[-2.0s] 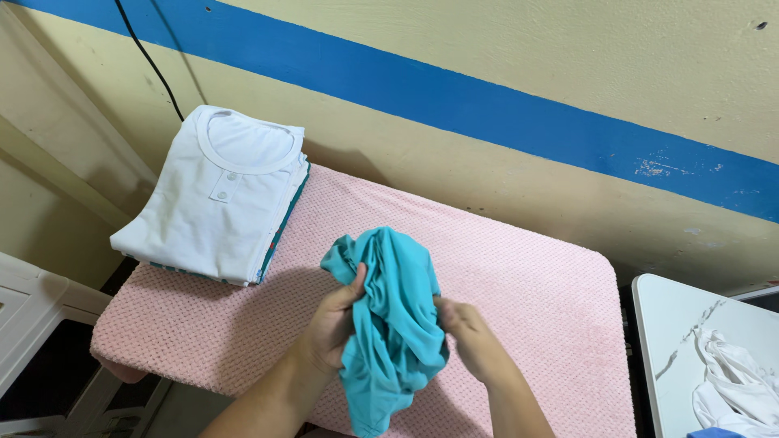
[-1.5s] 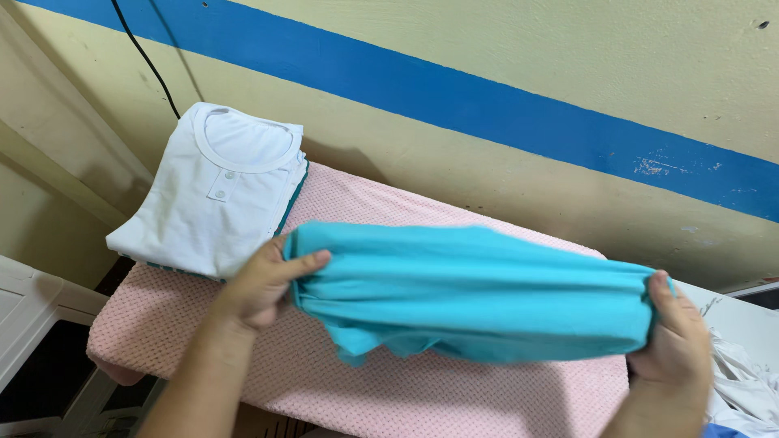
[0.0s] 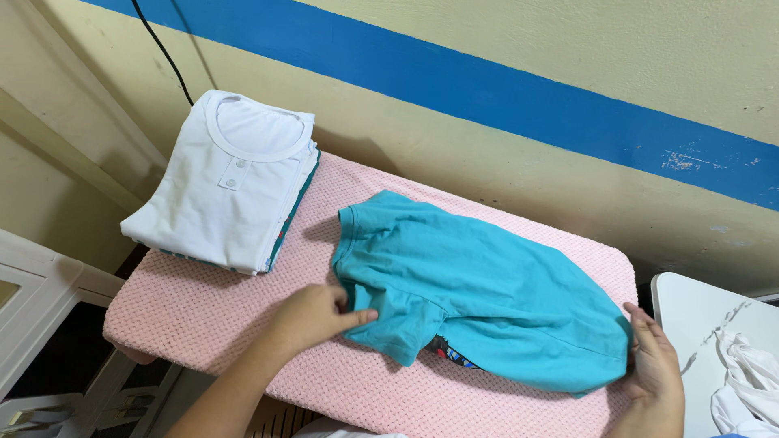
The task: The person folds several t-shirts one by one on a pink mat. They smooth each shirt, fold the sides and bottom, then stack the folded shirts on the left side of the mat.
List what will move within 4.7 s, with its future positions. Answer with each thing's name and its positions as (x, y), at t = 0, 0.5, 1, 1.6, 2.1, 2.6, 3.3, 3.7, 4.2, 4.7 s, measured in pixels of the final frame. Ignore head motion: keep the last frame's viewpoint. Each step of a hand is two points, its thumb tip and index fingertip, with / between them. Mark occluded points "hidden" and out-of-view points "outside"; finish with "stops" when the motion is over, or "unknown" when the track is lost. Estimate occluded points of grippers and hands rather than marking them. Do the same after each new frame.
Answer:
turquoise t-shirt: (481, 292) (503, 262) (481, 158) (436, 330) (437, 325) (431, 319) (438, 320) (447, 315) stops
left hand: (370, 321)/(339, 320) (287, 125)/(309, 140) (207, 81)/(235, 99) (285, 348)/(264, 349) (366, 220)/(354, 211) (356, 205)/(345, 218) (383, 196)/(361, 202) (382, 169)/(367, 178) (367, 194)/(363, 174) (446, 255)/(448, 227)
right hand: (636, 316)/(625, 310) (769, 340)/outside (769, 336)/outside (624, 409)/(607, 383) (549, 293)/(556, 293) (521, 322)/(525, 295) (600, 267)/(602, 285) (600, 251)/(608, 267) (593, 251)/(605, 263) (452, 257)/(463, 230)

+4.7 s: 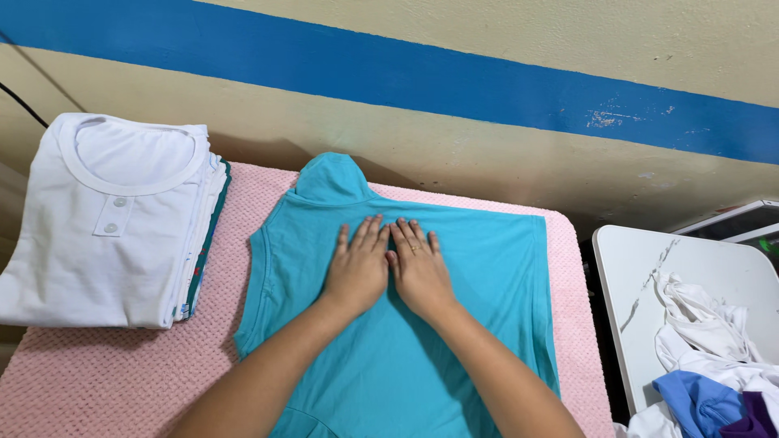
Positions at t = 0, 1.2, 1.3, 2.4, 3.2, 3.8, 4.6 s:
turquoise t-shirt: (396, 314) (394, 313) (397, 316) (396, 321) (394, 316) (390, 316) (407, 327)
left hand: (388, 254)/(385, 224) (267, 354)/(236, 321) (270, 360)/(243, 327) (253, 365)/(230, 329) (322, 325)/(302, 279) (356, 377)/(359, 331) (224, 437)/(241, 423)
right hand: (394, 256)/(401, 224) (544, 356)/(567, 364) (544, 358)/(571, 365) (564, 374)/(582, 361) (545, 336)/(576, 312) (432, 388)/(457, 340) (573, 432)/(564, 425)

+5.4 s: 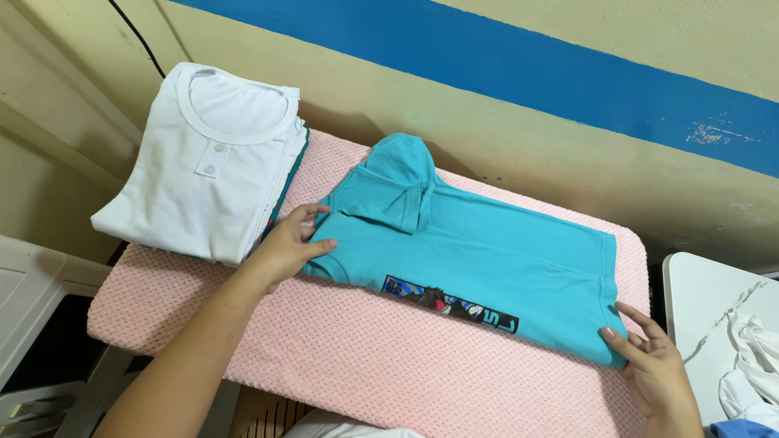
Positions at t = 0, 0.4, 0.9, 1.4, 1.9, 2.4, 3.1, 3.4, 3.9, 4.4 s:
turquoise t-shirt: (463, 255) (456, 270) (451, 270) (455, 267) (450, 269) (449, 266) (443, 264) (441, 264) (439, 267) (455, 269)
left hand: (334, 244)/(329, 216) (309, 297)/(310, 272) (308, 308)/(308, 289) (387, 318)/(386, 285) (370, 310)/(343, 260) (370, 311)/(344, 260) (369, 307)/(360, 263) (368, 307)/(350, 260) (336, 299)/(338, 262) (385, 343)/(378, 281)
right hand: (609, 335)/(618, 309) (604, 384)/(604, 363) (606, 388)/(602, 376) (449, 333)/(463, 295) (538, 350)/(581, 325) (445, 295)/(444, 276) (363, 192)/(375, 187) (355, 217)/(363, 209) (348, 301)/(344, 282) (431, 310)/(443, 266)

